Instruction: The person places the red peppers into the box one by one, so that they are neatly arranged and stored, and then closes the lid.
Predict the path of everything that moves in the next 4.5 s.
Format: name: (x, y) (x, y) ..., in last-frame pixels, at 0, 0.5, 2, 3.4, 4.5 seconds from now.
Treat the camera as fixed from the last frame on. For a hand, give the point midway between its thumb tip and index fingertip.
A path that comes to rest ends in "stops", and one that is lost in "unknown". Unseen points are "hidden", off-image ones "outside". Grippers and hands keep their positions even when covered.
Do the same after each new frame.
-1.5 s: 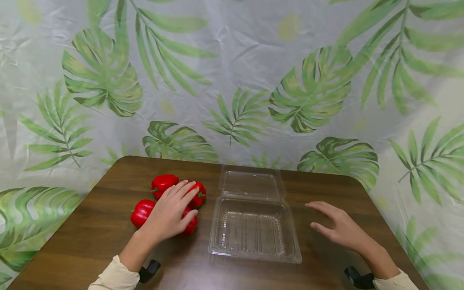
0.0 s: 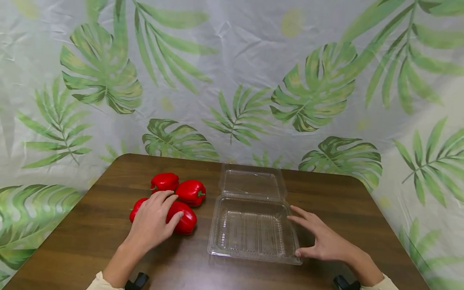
red bell pepper: (182, 219) (182, 218) (182, 224) (182, 223) (196, 203)
left hand: (183, 205) (184, 207) (193, 221) (191, 221) (204, 200)

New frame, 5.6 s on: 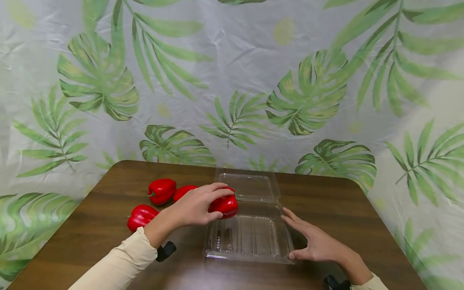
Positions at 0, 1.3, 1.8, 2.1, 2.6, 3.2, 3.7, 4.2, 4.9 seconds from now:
red bell pepper: (223, 205) (243, 215) (247, 221) (247, 222) (251, 222) (250, 220) (253, 218) (259, 218) (261, 219)
left hand: (231, 202) (251, 212) (254, 217) (255, 219) (259, 219) (257, 217) (260, 217) (265, 218) (267, 218)

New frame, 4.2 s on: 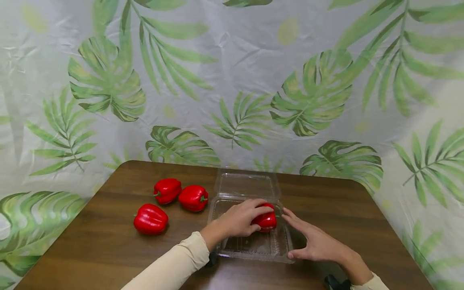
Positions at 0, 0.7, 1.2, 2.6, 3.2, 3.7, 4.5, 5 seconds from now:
left hand: (269, 218) (271, 219) (270, 214) (180, 202) (161, 206) (163, 213) (157, 215) (159, 217)

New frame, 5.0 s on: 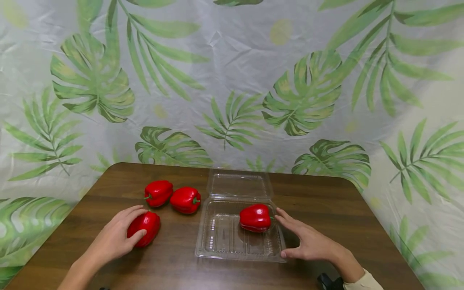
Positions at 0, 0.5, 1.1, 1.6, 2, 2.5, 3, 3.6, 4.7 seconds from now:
red bell pepper: (144, 229) (144, 231) (143, 232) (143, 232) (147, 228) (150, 229) (161, 226) (181, 222) (213, 225)
left hand: (151, 220) (152, 225) (150, 227) (150, 228) (152, 225) (155, 226) (167, 225) (186, 221) (218, 221)

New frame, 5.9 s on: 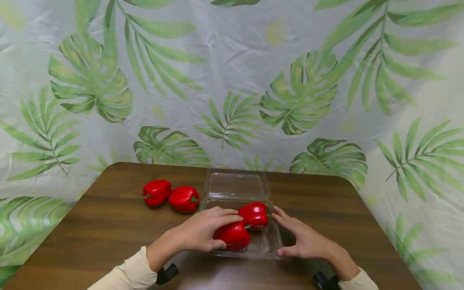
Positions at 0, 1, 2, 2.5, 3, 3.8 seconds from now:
red bell pepper: (231, 234) (250, 237) stops
left hand: (237, 230) (254, 231) (257, 234) (258, 234) (258, 233) (248, 224)

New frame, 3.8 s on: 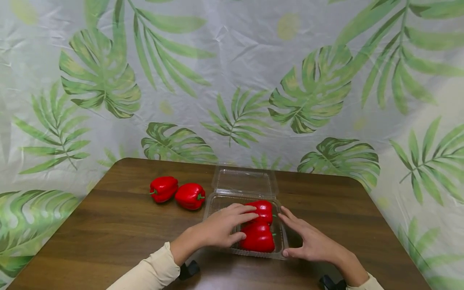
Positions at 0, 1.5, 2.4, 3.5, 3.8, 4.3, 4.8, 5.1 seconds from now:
left hand: (255, 224) (157, 176) (165, 187) (164, 186) (164, 186) (163, 185) (167, 188) (167, 189)

